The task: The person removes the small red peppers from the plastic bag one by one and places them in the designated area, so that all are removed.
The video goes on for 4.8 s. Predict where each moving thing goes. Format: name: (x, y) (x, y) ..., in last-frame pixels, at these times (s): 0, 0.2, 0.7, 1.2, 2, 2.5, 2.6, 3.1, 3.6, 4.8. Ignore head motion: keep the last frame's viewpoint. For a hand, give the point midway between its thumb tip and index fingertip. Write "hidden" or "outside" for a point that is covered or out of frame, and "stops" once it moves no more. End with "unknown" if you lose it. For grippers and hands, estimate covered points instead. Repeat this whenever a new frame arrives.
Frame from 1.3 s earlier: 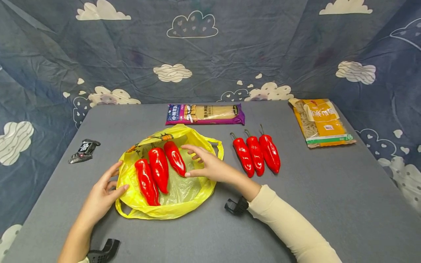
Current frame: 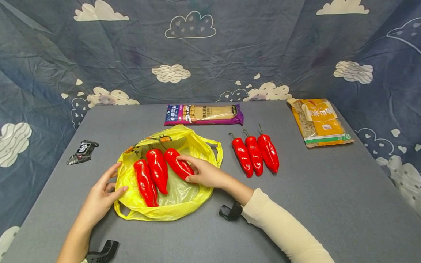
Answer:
red pepper: (179, 165) (184, 168) (248, 141) (282, 143) (281, 151) stops
red pepper: (158, 169) (158, 169) (158, 169) (158, 169) (158, 169) (158, 169) (158, 169) (158, 169) (158, 170) (201, 177)
right hand: (187, 168) (195, 172) (259, 151) (290, 146) (289, 152) (268, 142) (255, 143) (187, 162) (165, 170) (209, 177)

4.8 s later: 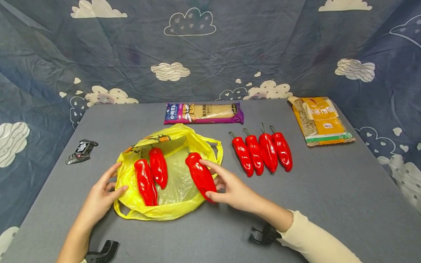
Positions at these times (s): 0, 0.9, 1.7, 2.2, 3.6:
red pepper: (201, 177) (264, 189) (259, 189) stops
right hand: (209, 177) (269, 188) (270, 185) (221, 170) (151, 178)

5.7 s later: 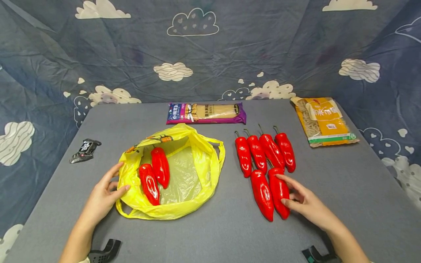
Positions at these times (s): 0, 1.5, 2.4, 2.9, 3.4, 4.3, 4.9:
red pepper: (160, 167) (160, 167) (160, 168) (168, 173) (219, 167) (297, 187) (295, 189)
right hand: (283, 187) (180, 162) (163, 165) (172, 171) (226, 168) (304, 183) (299, 186)

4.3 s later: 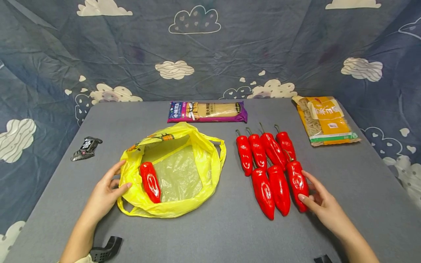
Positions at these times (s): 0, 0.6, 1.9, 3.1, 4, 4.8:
red pepper: (150, 182) (150, 182) (150, 182) (152, 183) (196, 174) (312, 179)
right hand: (305, 182) (301, 185) (170, 172) (155, 178) (204, 175) (320, 179)

